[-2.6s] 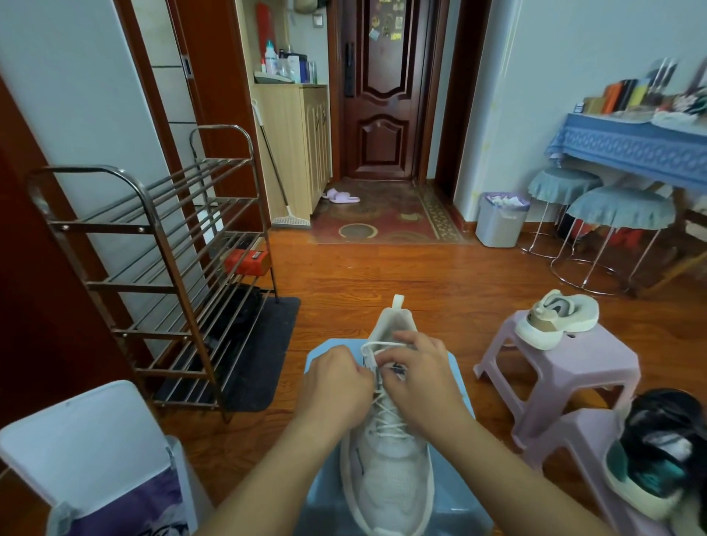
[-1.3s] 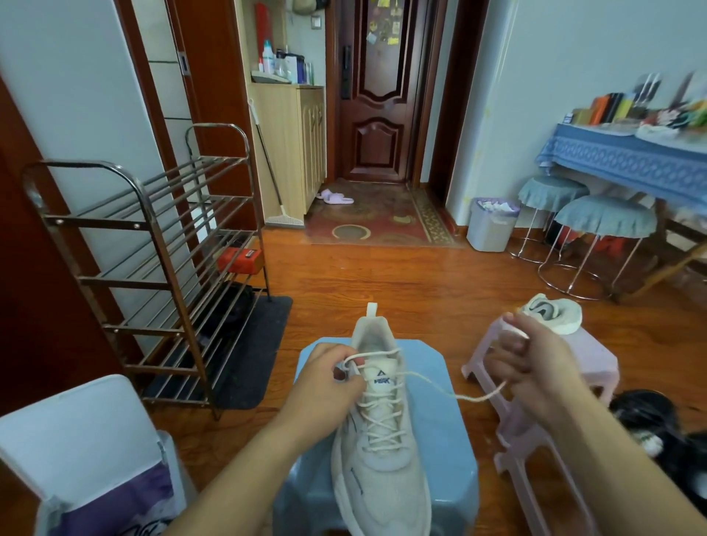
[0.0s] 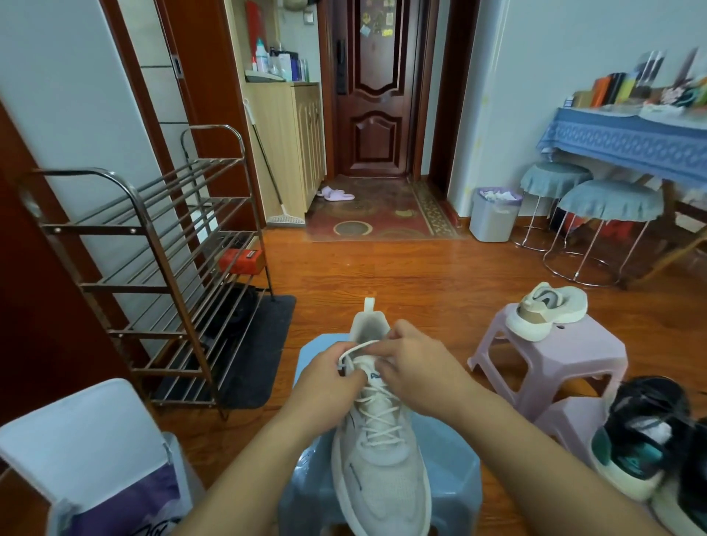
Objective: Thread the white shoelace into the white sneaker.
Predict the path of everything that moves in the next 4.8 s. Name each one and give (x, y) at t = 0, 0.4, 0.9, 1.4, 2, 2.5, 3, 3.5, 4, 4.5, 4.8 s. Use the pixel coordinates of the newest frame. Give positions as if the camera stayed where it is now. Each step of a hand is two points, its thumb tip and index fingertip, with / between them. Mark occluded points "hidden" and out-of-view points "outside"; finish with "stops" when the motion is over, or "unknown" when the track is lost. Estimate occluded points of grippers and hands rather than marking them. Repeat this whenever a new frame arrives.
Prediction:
white shoelace: (378, 392) (379, 397) (380, 401) (392, 403) (386, 407) (392, 408) (392, 410) (395, 413) (392, 403) (394, 397) (377, 399)
left hand: (362, 366)/(373, 346) (365, 365)/(366, 351) (371, 368)/(373, 352) (357, 348)/(374, 327) (383, 335)/(394, 323) (404, 360)/(415, 366) (392, 359)/(401, 363) (385, 366)/(388, 367) (400, 356)/(402, 368) (388, 355)/(405, 351) (343, 359)/(374, 338)
right hand: (375, 355)/(356, 344) (371, 358)/(377, 370) (372, 348)/(371, 365) (467, 313)/(451, 325) (382, 343)/(385, 355) (392, 377)/(406, 374) (395, 383)/(400, 375) (398, 394)/(403, 378) (408, 371)/(407, 378) (543, 417)/(553, 421) (406, 378)/(401, 369)

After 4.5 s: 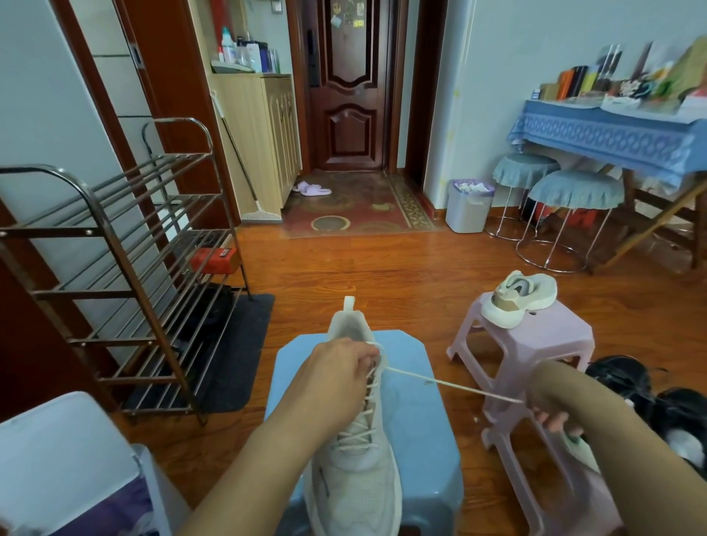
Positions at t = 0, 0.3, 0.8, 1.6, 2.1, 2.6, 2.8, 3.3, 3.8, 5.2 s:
white shoelace: (373, 392) (354, 396) (354, 396) (354, 396) (361, 399) (367, 395) (357, 397) (357, 394) (358, 396) (353, 393)
left hand: (363, 350)/(381, 346) (317, 357)/(348, 335) (338, 366)/(330, 338) (342, 392)/(343, 388) (367, 392)/(335, 354) (360, 383)/(322, 321) (348, 394)/(317, 335) (359, 408)/(323, 337) (344, 390)/(337, 339) (319, 350)/(331, 357)
right hand: (517, 403)/(526, 406) (383, 373)/(378, 364) (386, 367)/(394, 341) (367, 398)/(355, 386) (360, 399)/(351, 382) (364, 400)/(352, 385) (367, 400)/(355, 387) (354, 349)/(350, 351) (361, 346)/(360, 354) (382, 368)/(387, 386)

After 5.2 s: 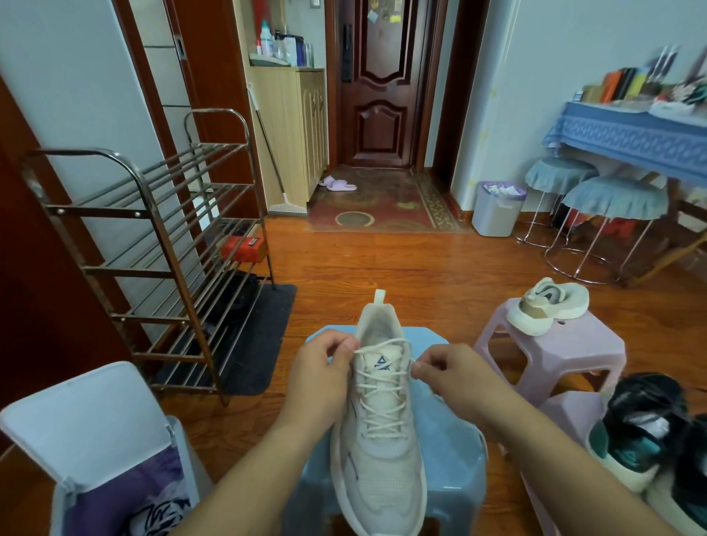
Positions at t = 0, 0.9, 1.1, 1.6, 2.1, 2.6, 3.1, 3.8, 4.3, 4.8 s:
white shoelace: (381, 385) (385, 382) (385, 391) (383, 381) (382, 389) (376, 381) (382, 389) (405, 369) (386, 381) (385, 388)
left hand: (353, 340)/(364, 348) (378, 338)/(389, 345) (408, 350)/(409, 358) (380, 330)/(393, 361) (372, 349)/(390, 347) (317, 341)/(343, 362) (364, 349)/(358, 369) (413, 346)/(408, 363) (401, 333)/(395, 372) (387, 364)/(398, 361)
right hand: (412, 363)/(416, 381) (406, 341)/(401, 352) (391, 323)/(373, 326) (419, 326)/(414, 326) (380, 317)/(372, 341) (440, 324)/(444, 335) (428, 332)/(415, 332) (438, 308)/(418, 310) (410, 319)/(396, 321) (398, 346)/(385, 350)

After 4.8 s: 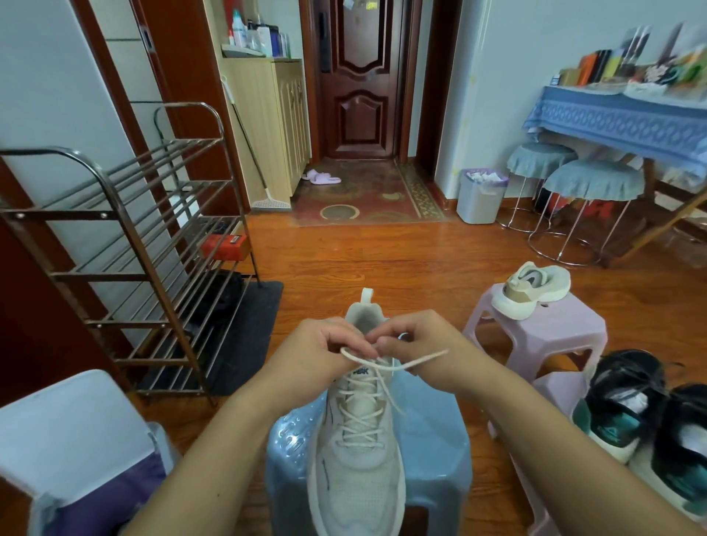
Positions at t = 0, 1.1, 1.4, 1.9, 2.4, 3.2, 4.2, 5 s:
white sneaker: (359, 420) (359, 420) (359, 420) (359, 420) (359, 420) (359, 420) (354, 418) (364, 399)
white shoelace: (365, 381) (358, 383) (359, 381) (354, 380) (355, 385) (353, 380) (356, 387) (335, 366)
left hand: (366, 357)/(376, 354) (353, 341)/(360, 338) (360, 334)/(367, 325) (311, 331)/(331, 337) (374, 342)/(372, 360) (343, 347)/(340, 342) (348, 361)/(335, 351) (296, 388)/(287, 339)
right hand: (377, 339)/(363, 343) (362, 347)/(370, 356) (366, 335)/(357, 341) (382, 339)/(379, 342) (357, 322)/(354, 319) (356, 347)/(351, 348) (370, 369)/(371, 330) (421, 419)/(401, 380)

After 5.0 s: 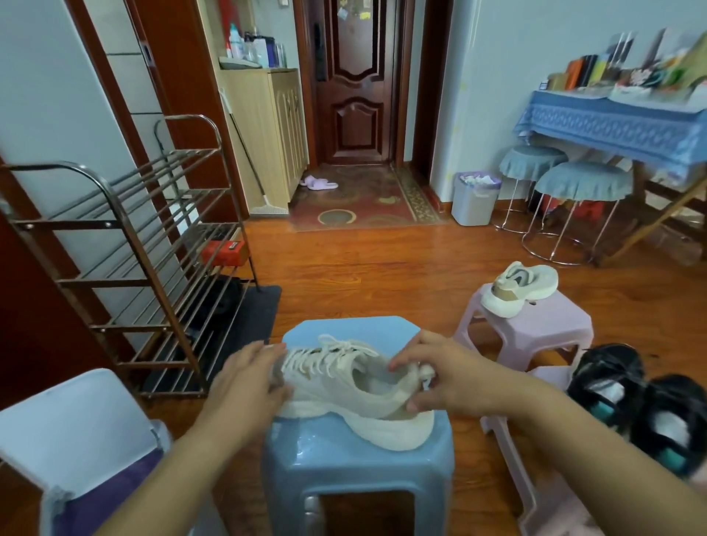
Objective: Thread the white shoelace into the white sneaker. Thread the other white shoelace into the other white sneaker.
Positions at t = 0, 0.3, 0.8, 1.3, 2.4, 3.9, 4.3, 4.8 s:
white sneaker: (351, 389) (393, 321) (588, 294) (563, 301) stops
white shoelace: (323, 358) (407, 275) (613, 275) (572, 282) (567, 285) stops
white sneaker: (520, 287) (520, 287) (520, 287) (516, 264) (371, 379) (381, 407) stops
white shoelace: hidden hidden hidden hidden hidden (456, 295) (341, 428) (326, 418)
left hand: (290, 382)/(281, 337) (335, 365)/(338, 329) (496, 293)/(497, 279) (514, 268)/(502, 262) (319, 369)/(330, 326) (313, 246)/(315, 282) (224, 351)/(213, 323) (275, 421)/(236, 471)
right hand: (404, 407)/(386, 372) (414, 358)/(420, 339) (576, 289)/(591, 299) (545, 299)/(562, 298) (347, 340)/(395, 314) (612, 354)/(590, 381) (473, 401)/(485, 434) (490, 403)/(492, 430)

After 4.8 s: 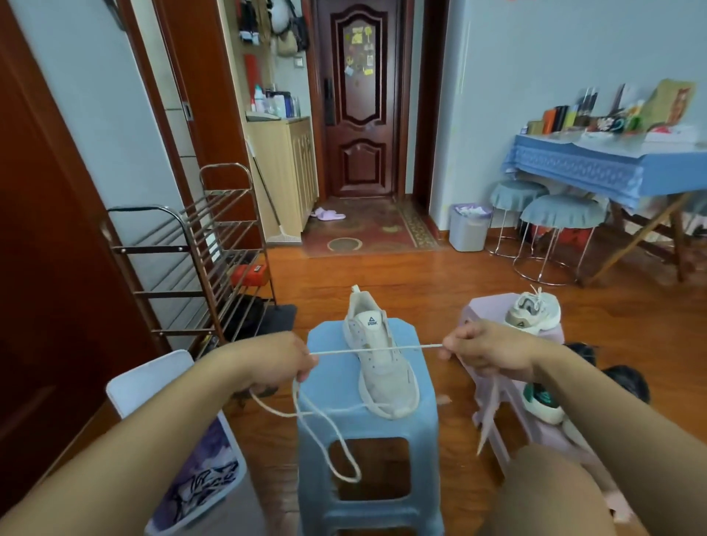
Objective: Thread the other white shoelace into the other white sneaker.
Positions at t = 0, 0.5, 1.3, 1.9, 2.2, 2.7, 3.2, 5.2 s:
white shoelace: (348, 351) (344, 402) (394, 417) (370, 401) (364, 405) (363, 404) (359, 402) (356, 449)
left hand: (318, 354)/(299, 377) (333, 428)/(309, 442) (384, 357)/(401, 356) (385, 365)/(395, 360) (387, 356)/(394, 358) (381, 344)/(389, 346) (367, 314)/(378, 313) (318, 338)/(327, 345)
right hand: (442, 343)/(444, 361) (519, 316)/(499, 303) (409, 358)/(409, 362) (397, 361)/(400, 367) (395, 366)/(394, 369) (392, 363)/(384, 341) (382, 334)/(377, 335) (387, 438)/(381, 447)

